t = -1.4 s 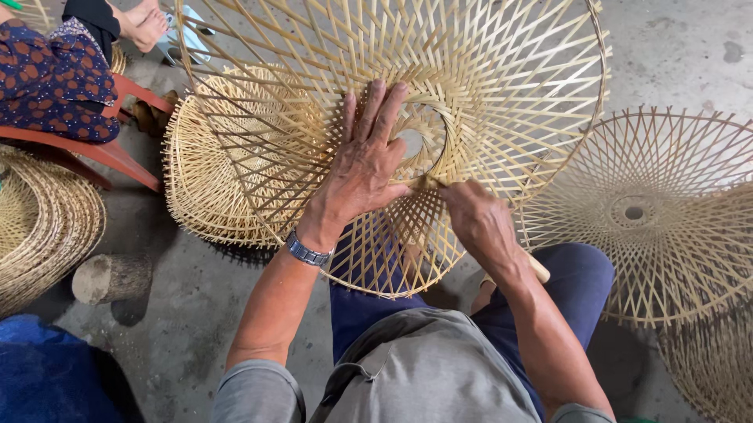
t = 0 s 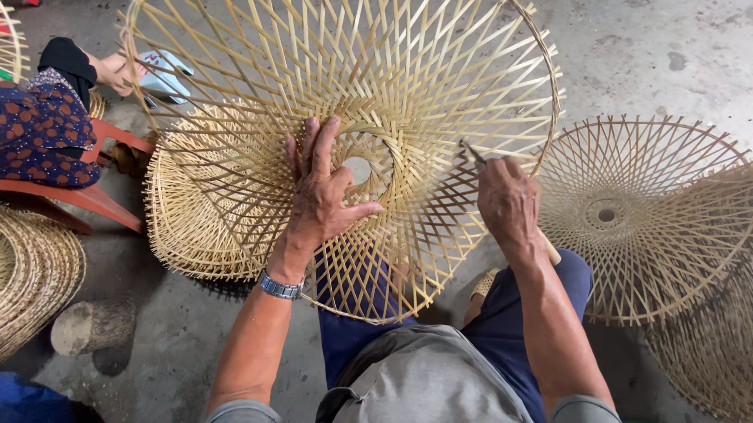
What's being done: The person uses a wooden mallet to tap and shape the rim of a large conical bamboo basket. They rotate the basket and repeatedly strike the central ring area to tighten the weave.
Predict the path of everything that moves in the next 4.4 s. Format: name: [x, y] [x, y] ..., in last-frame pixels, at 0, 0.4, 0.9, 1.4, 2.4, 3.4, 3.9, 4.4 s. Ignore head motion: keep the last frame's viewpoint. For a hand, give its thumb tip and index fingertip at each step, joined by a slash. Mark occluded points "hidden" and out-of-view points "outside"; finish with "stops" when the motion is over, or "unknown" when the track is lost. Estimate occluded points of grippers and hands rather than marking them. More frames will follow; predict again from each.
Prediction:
large conical woven bamboo basket: [351, 139] [351, 140] [345, 136] [346, 137] [339, 138] [329, 135] [321, 134] [322, 135]
wooden-handled knife tool: [509, 202] [514, 204] [526, 223] [514, 203] hidden [486, 226] [465, 201] [468, 195]
right hand: [480, 168]/[488, 175] [486, 168]/[492, 178] [479, 181]/[486, 176] [460, 171]/[471, 129] [508, 143]/[511, 110] [435, 182]/[437, 149] [435, 175]/[447, 133] [440, 168]/[447, 129]

